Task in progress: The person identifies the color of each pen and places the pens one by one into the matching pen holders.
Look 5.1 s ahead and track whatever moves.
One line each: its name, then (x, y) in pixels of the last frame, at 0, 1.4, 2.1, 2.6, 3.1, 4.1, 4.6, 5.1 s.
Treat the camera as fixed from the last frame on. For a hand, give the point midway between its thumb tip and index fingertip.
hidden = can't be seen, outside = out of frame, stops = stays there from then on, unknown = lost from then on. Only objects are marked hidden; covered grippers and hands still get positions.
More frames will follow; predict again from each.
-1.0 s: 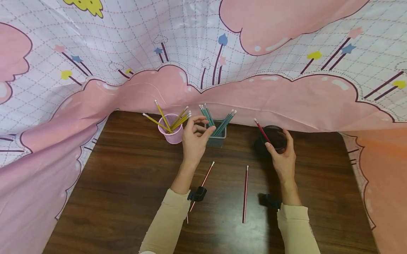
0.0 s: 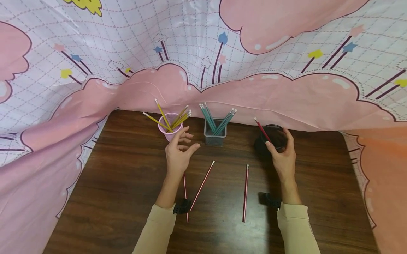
red pencil with white eraser: (186, 193) (186, 193) (186, 193) (184, 193) (185, 190) (204, 178) (213, 167) (218, 161)
left hand: (197, 136) (191, 160) (192, 166) (189, 167) (190, 164) (208, 152) (218, 142) (221, 138)

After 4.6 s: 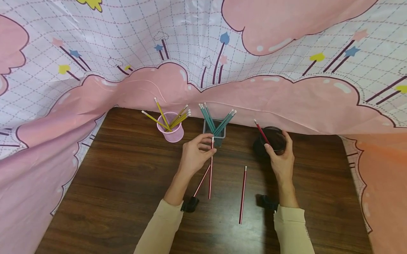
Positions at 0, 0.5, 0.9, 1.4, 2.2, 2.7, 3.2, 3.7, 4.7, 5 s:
red pencil with white eraser: (211, 168) (216, 162) (220, 159) (225, 155) (235, 142) (237, 140) (242, 129) (247, 125) (257, 127) (264, 132)
left hand: (217, 143) (221, 139) (224, 133) (229, 130) (235, 120) (236, 117) (238, 108) (243, 105) (253, 107) (256, 110)

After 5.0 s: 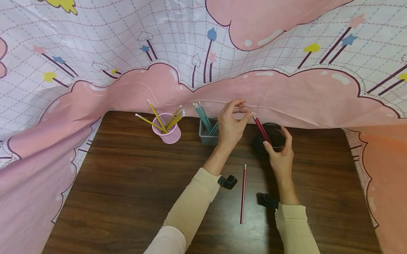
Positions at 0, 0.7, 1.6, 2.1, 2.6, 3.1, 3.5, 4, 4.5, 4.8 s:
red pencil with white eraser: (195, 190) (195, 190) (195, 190) (195, 190) (195, 190) (195, 190) (195, 190) (195, 190) (195, 190) (205, 167)
left hand: (252, 107) (254, 118) (233, 124) (226, 136) (222, 141) (216, 149) (214, 151) (211, 161) stops

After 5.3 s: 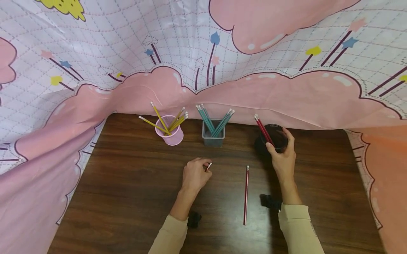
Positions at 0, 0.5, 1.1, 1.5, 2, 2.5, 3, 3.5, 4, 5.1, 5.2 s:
red pencil with white eraser: (208, 168) (201, 190) (209, 185) (212, 181) (228, 171) (232, 165) (240, 151) (240, 140) (243, 125) (255, 122) (258, 123)
left hand: (212, 165) (213, 163) (219, 160) (221, 155) (236, 145) (239, 139) (246, 124) (241, 115) (240, 102) (248, 102) (250, 104)

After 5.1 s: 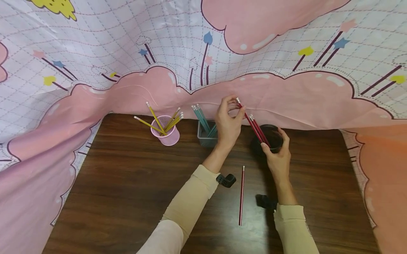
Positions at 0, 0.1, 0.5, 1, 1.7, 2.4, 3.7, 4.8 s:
red pencil with white eraser: (251, 122) (253, 124) (260, 129) stops
red pencil with white eraser: (242, 195) (242, 195) (242, 195) (242, 195) (242, 195) (242, 195) (235, 193) (239, 180)
left hand: (243, 102) (245, 104) (247, 105) (248, 116) (248, 134) (250, 152) (244, 164) (246, 150)

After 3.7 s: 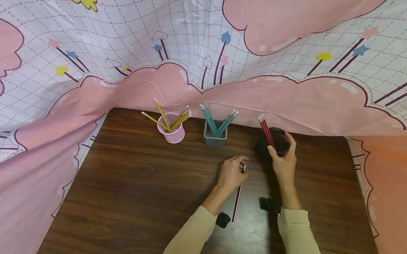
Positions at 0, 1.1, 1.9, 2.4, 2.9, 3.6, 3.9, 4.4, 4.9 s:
red pencil with white eraser: (238, 194) (244, 181) (251, 160) (255, 141) (256, 131) (259, 122) (266, 128) (267, 132) (267, 132)
left hand: (249, 165) (253, 152) (256, 130) (256, 114) (253, 106) (251, 99) (259, 103) (259, 106) (255, 116)

